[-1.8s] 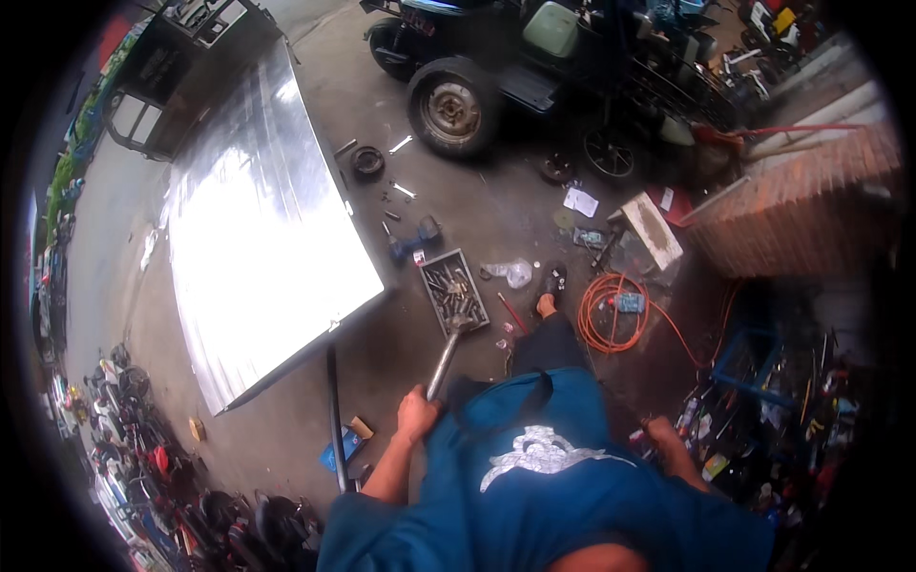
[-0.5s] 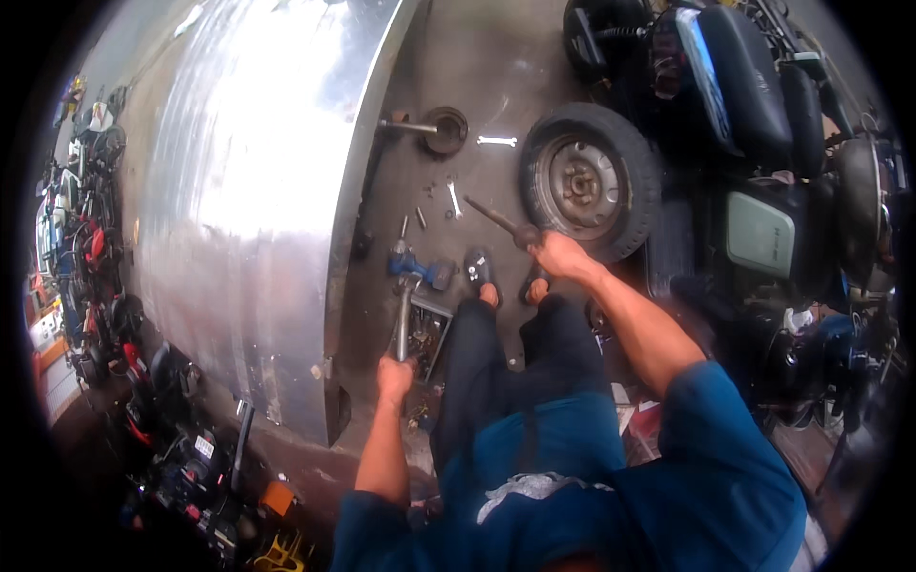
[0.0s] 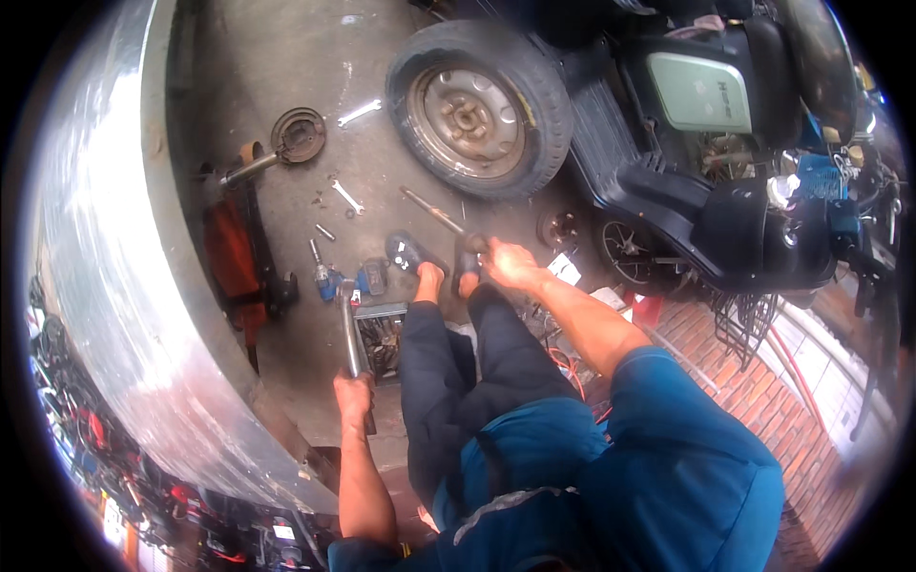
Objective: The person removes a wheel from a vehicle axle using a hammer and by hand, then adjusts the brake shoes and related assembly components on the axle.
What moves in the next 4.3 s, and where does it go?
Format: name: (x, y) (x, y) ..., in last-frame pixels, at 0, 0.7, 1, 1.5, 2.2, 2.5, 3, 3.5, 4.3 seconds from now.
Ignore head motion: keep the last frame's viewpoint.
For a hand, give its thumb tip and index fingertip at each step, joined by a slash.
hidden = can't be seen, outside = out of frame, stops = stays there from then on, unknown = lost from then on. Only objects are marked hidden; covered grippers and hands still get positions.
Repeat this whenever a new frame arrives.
steel hammer: (352, 340) (387, 285) (398, 195) (357, 166) (331, 159) (316, 164) (316, 179) (308, 189) (341, 311)
long steel shaft: (445, 220) (545, 246) stops
left hand: (367, 373)/(362, 374) (392, 336)/(376, 331) (409, 268)/(388, 264) (251, 179)/(265, 171) (245, 161)/(252, 156) (244, 161)/(252, 153) (331, 193)/(318, 185) (326, 199)/(318, 201) (364, 358)/(338, 332)
right hand: (482, 260)/(493, 250) (511, 276)/(520, 259) (374, 203)/(377, 211) (345, 168)/(349, 176) (324, 159)/(329, 168) (303, 165)/(315, 174) (310, 201)/(307, 179) (317, 99)/(317, 91) (462, 198)/(466, 179)

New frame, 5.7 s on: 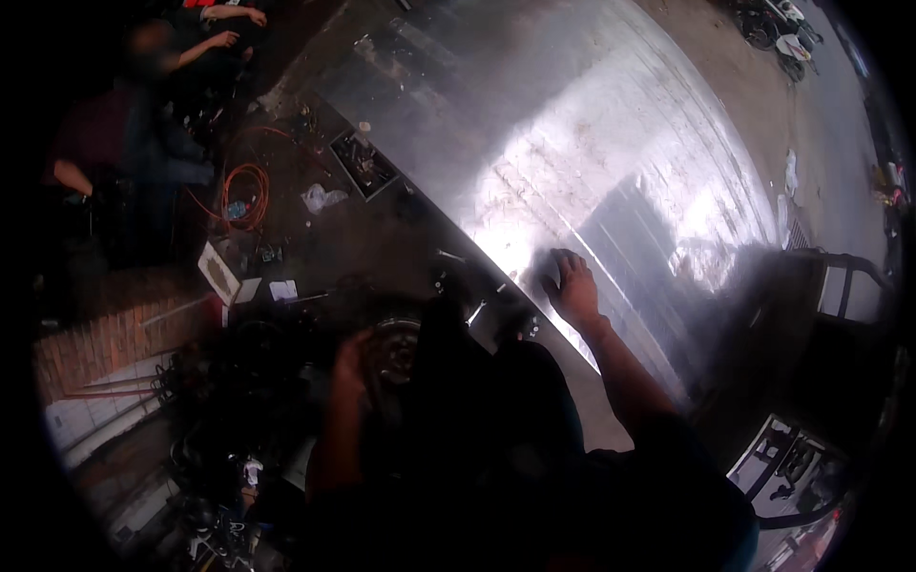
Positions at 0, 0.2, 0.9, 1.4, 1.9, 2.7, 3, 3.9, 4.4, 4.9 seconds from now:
steel hammer: (369, 375) (402, 385) (483, 376) (523, 334) (492, 343) (521, 315) (524, 321) (523, 319) (514, 337) (490, 344)
left hand: (358, 335)/(372, 331) (392, 361)/(396, 363) (481, 362)/(485, 362) (526, 331)/(528, 332) (495, 336)/(501, 339) (531, 322)/(530, 321) (518, 337)/(518, 340) (525, 332)/(530, 328) (525, 334)/(522, 332) (506, 329)/(508, 329)
right hand: (546, 278)/(555, 249) (528, 255)/(532, 225) (502, 245)/(500, 206) (499, 243)/(505, 197) (503, 248)/(504, 202) (502, 249)/(504, 202) (499, 249)/(498, 203) (498, 248)/(500, 200) (507, 242)/(507, 196) (506, 243)/(513, 194)

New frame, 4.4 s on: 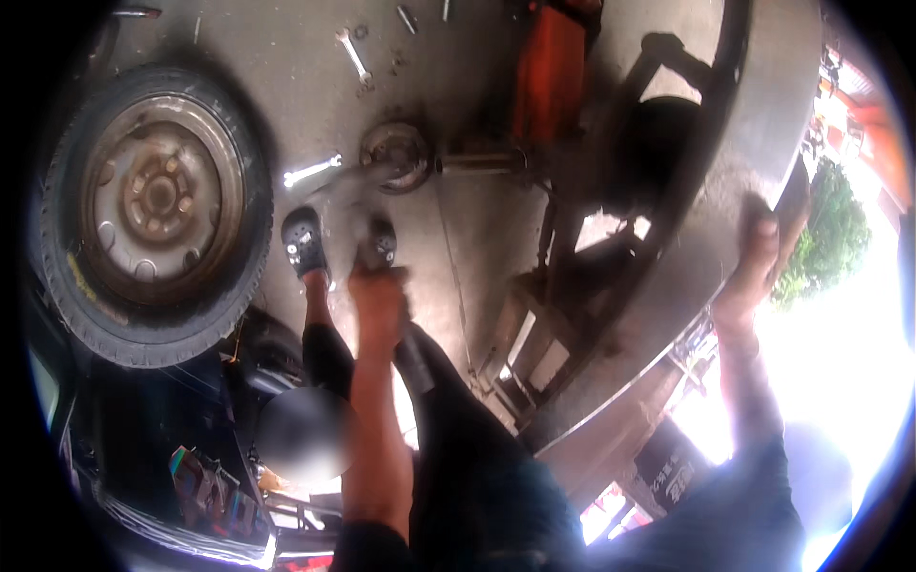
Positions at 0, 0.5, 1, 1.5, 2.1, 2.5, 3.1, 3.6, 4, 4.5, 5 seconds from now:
steel hammer: (375, 265) (328, 255) (406, 238) (382, 223) (288, 213) (110, 353) hidden hidden hidden hidden hidden
short metal pipe: (479, 164) (479, 164) (479, 164) (479, 164) (365, 197) (200, 295) hidden hidden hidden hidden hidden
left hand: (400, 273)/(394, 263) (377, 248)/(375, 247) (404, 259)/(414, 256) (422, 233)/(407, 223) (322, 215)/(314, 203) (177, 306)/(157, 276) (77, 157)/(74, 168) unknown
right hand: (784, 217)/(804, 157) (788, 219)/(802, 161) (786, 220)/(800, 161) (772, 221)/(793, 163) (746, 220)/(802, 169) (662, 197)/(735, 147) (651, 251)/(718, 183) unknown

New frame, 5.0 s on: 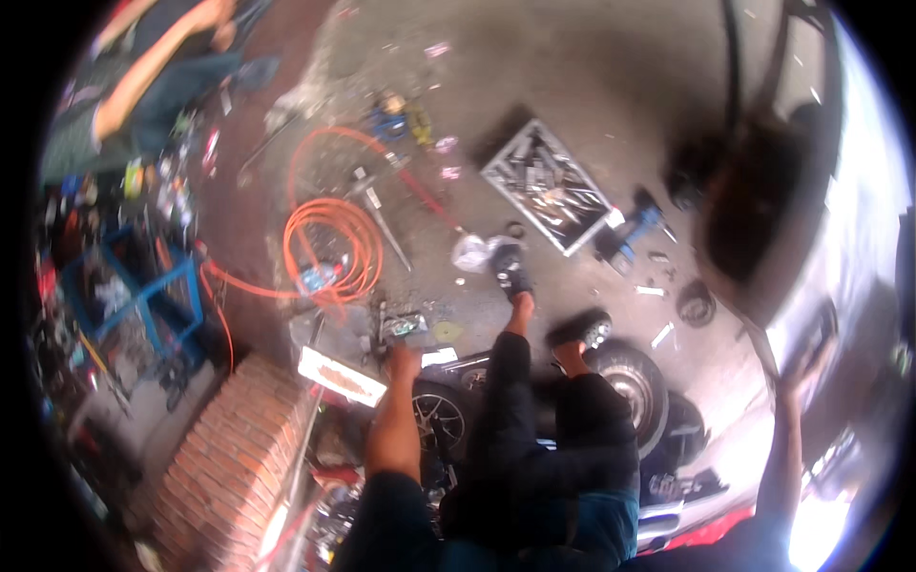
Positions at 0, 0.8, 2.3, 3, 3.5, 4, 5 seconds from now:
wheel with tire and steel rim: (627, 396) (627, 396) (611, 403) (624, 394) (622, 380) (621, 379) (703, 412)
left hand: (421, 346)/(402, 336) (607, 391)/(603, 385) (789, 319)/(787, 304) (802, 328)/(816, 290) (668, 401)/(667, 371) (643, 411)/(636, 378) (697, 415)/(710, 392)
right hand: (811, 327)/(826, 305) (542, 466)/(544, 447) (625, 449)/(616, 465) (629, 418)/(617, 446) (610, 403)/(600, 433) (618, 401)/(608, 425) (714, 427)/(711, 435)

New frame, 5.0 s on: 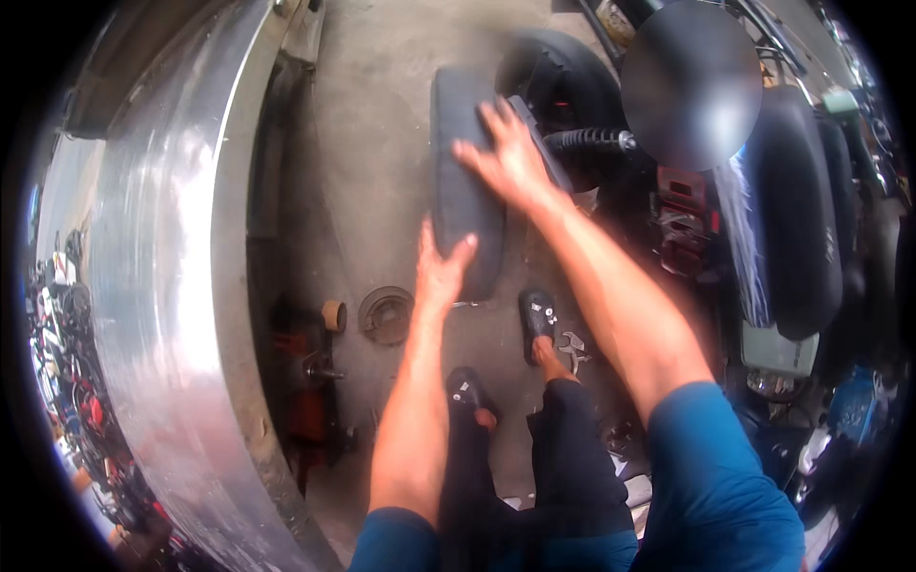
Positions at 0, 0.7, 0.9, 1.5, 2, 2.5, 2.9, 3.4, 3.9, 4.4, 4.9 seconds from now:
wheel with tire and steel rim: (468, 179) (497, 106) (501, 109) (472, 153) stops
round brake shoe assembly: (386, 315) (386, 315) (386, 315) (386, 315) (395, 333) (384, 363) (381, 341) (362, 377) (346, 377) (313, 378) (312, 378)
left hand: (475, 237)/(426, 218) (534, 153)/(490, 117) (499, 222)/(482, 191) (387, 337)/(376, 335) (399, 349)/(379, 344) (396, 382)/(363, 387) (403, 366)/(371, 363) (386, 363)/(347, 376) (361, 387)/(332, 392) (325, 391)/(306, 394) (332, 387)/(305, 395)
right hand: (461, 153)/(486, 106) (517, 37)/(538, 13) (502, 41)/(519, 12) (358, 274)/(358, 239) (389, 284)/(396, 286) (386, 307)/(384, 304) (370, 300)/(375, 301) (338, 374)/(345, 357) (353, 332)/(349, 309) (320, 342)/(312, 321) (318, 345)/(307, 321)

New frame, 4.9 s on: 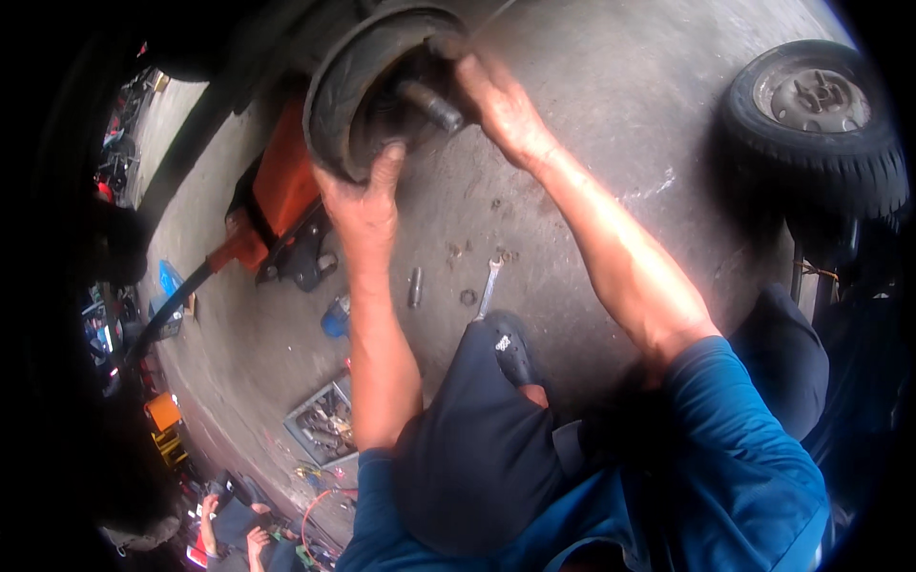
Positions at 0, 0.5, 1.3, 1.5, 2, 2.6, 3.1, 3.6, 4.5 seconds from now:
round brake shoe assembly: (384, 94) (386, 98) (383, 91) (383, 86) (375, 83) (382, 99) (392, 96) (426, 118) (450, 114)
small bolt: (455, 250) (450, 246) hidden hidden hidden hidden hidden hidden (345, 87)
left hand: (394, 148)/(333, 125) (455, 256)/(447, 243) (447, 230)/(445, 220) (348, 195)/(350, 177) (293, 138)/(287, 118) (291, 154)/(284, 150) (327, 149)/(284, 152) (331, 172)/(345, 160) (352, 80)/(361, 82)
right hand: (459, 57)/(462, 39) (461, 44)/(450, 33) (438, 61)/(469, 58) (433, 68)/(479, 42) (425, 71)/(479, 36) (444, 74)/(468, 38) (493, 11)/(447, 25) (493, 30)/(468, 42) (508, 18)/(482, 29)

